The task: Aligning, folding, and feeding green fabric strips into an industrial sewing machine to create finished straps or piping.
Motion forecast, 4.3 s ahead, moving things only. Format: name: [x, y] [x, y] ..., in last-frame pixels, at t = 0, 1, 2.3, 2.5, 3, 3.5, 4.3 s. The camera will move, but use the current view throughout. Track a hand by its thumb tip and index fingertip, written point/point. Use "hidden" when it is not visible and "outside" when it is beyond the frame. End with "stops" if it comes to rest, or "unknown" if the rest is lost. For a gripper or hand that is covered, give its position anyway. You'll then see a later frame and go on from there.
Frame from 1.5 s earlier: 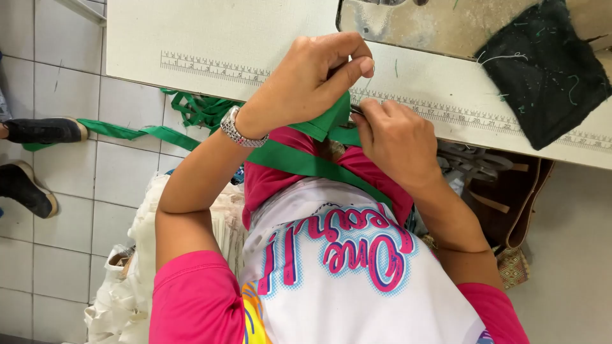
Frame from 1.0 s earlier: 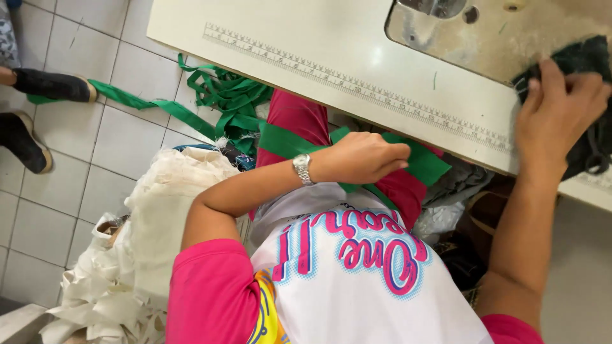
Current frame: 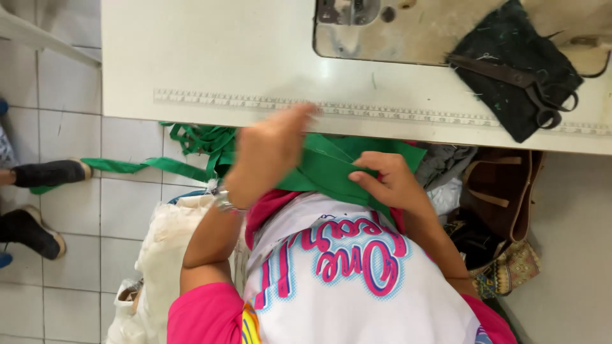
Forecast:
long green fabric strip: [335, 167] [368, 128] [352, 112] [362, 105] [359, 104] [358, 106] [352, 100]
left hand: [302, 124]/[318, 110] [350, 98]/[356, 99] [342, 65]/[361, 85] [325, 65]/[346, 75] [341, 63]/[341, 76] [349, 76]/[336, 79] [339, 112]/[349, 76]
right hand: [354, 172]/[353, 177] [400, 127]/[394, 115] [359, 135]/[376, 106] [386, 110]/[384, 97] [384, 102]/[379, 86] [383, 108]/[372, 99] [349, 128]/[361, 103]

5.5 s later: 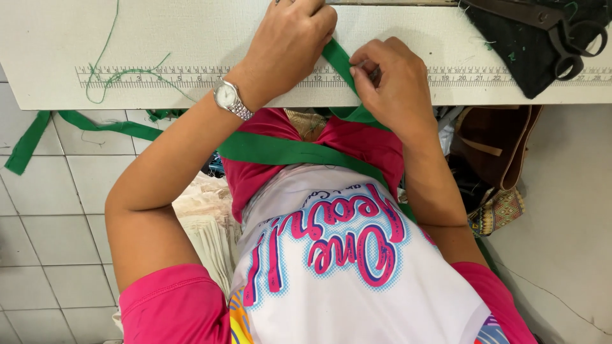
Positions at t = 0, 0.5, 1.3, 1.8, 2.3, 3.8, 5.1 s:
long green fabric strip: [342, 69] [322, 107] [317, 102] [321, 82] [319, 70] [317, 70] [329, 106]
left hand: [321, 22]/[318, 35] [332, 52]/[321, 35] [327, 37]/[334, 19] outside outside [329, 78]/[307, 45] [331, 83]/[338, 49]
right hand: [356, 70]/[352, 65] [325, 93]/[333, 83] [322, 87]/[324, 69] [332, 50]/[327, 29] [339, 22]/[329, 1] [355, 40]/[353, 23] [330, 68]/[331, 68]

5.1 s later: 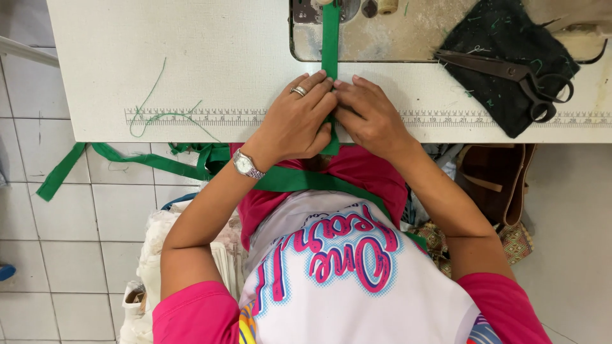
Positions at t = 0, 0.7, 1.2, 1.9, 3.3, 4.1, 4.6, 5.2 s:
long green fabric strip: [330, 141] [337, 118] [337, 107] [317, 128] [326, 151] [334, 117] [337, 111] [313, 126]
left hand: [332, 122]/[337, 96] [327, 76]/[337, 55] [320, 29]/[328, 17] [321, 150]/[314, 139] [326, 132]/[326, 122] [334, 45]/[341, 34] [321, 26]/[318, 30] [315, 144]/[309, 129]
right hand: [330, 111]/[332, 111] [339, 76]/[337, 78] [341, 41]/[336, 40] [347, 92]/[345, 80] [329, 129]/[329, 127] [336, 70]/[331, 72] [338, 40]/[335, 37] [337, 103]/[331, 88]

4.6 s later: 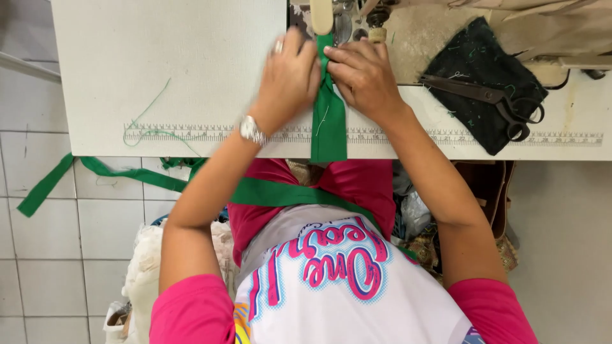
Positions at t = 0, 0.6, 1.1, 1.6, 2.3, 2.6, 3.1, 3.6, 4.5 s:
long green fabric strip: [329, 132] [307, 146] [320, 144] [322, 130] [320, 143] [320, 137] [321, 132] [325, 133] [317, 167]
left hand: [314, 57]/[311, 59] [308, 163]/[303, 149] [312, 163]/[312, 160] [318, 166]/[323, 152] [317, 82]/[324, 84] [317, 83]/[329, 79] [329, 59]/[328, 72] [326, 72]/[310, 72] [328, 197]/[333, 200]
right hand: [330, 69]/[327, 66] [329, 125]/[324, 112] [319, 152]/[318, 150] [325, 154]/[327, 152] [328, 151]/[328, 157] [328, 137]/[326, 141] [333, 96]/[326, 99] [331, 79]/[326, 78] [336, 96]/[337, 80]

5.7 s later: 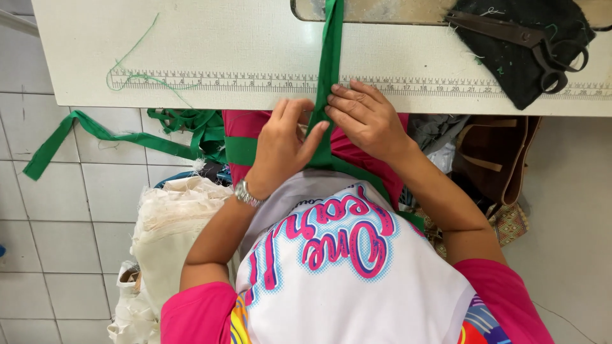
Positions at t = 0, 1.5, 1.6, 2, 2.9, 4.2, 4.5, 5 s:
long green fabric strip: [322, 119] [327, 93] [327, 90] [325, 83] [330, 75] [315, 115] [322, 107] [329, 81]
left hand: [325, 125]/[312, 108] outside [322, 1]/outside outside outside [323, 126]/[320, 109] [316, 129]/[314, 126] [329, 125]/[330, 110]
right hand: [329, 113]/[326, 110] [335, 101]/[331, 107] [334, 98]/[329, 103] [340, 70]/[330, 78] [342, 11]/[338, 9] [326, 108]/[323, 104] [327, 110]/[325, 107] [330, 110]/[332, 111]

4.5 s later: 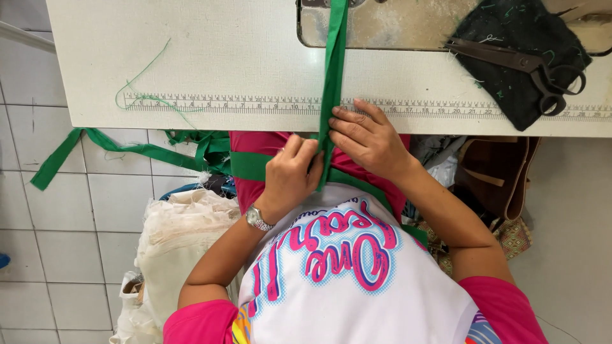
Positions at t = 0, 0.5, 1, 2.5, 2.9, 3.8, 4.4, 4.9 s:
long green fabric strip: [326, 134] [333, 110] [333, 96] [324, 115] [328, 105] [330, 96] [320, 119] [330, 122]
left hand: [320, 154]/[318, 151] [332, 151]/[333, 137] [330, 147]/[335, 131] [338, 27]/[349, 17] [342, 17]/[344, 15] [333, 19]/[323, 20] [322, 128]/[317, 106] [323, 140]/[320, 138]
right hand: [331, 138]/[328, 135] [334, 137]/[335, 137] [335, 135]/[336, 137] [342, 86]/[340, 93] [345, 61]/[345, 73] [345, 29]/[345, 26] [334, 100]/[336, 86] [334, 120]/[330, 118]

